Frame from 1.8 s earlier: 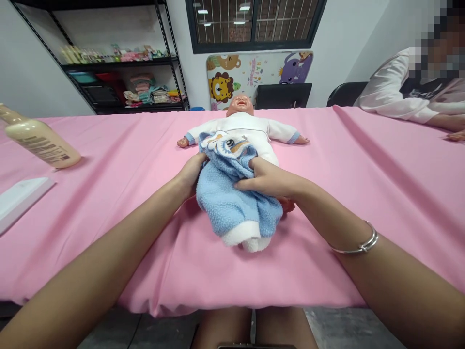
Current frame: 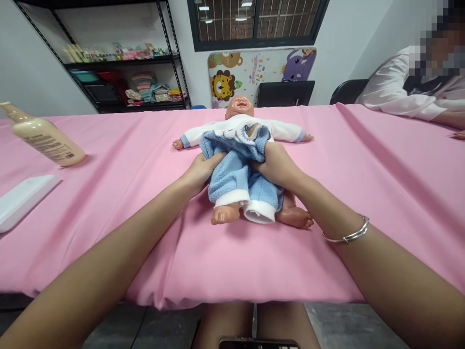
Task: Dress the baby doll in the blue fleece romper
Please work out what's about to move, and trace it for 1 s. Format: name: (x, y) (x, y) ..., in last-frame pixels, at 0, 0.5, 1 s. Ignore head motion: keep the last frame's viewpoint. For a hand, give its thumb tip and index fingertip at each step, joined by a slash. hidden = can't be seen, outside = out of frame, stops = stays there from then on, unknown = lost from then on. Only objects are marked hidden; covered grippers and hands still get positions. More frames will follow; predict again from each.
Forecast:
left hand: (230, 150)/(228, 155) (214, 157)/(207, 152) (234, 172)/(217, 146)
right hand: (255, 162)/(245, 147) (255, 142)/(260, 147) (249, 147)/(247, 145)

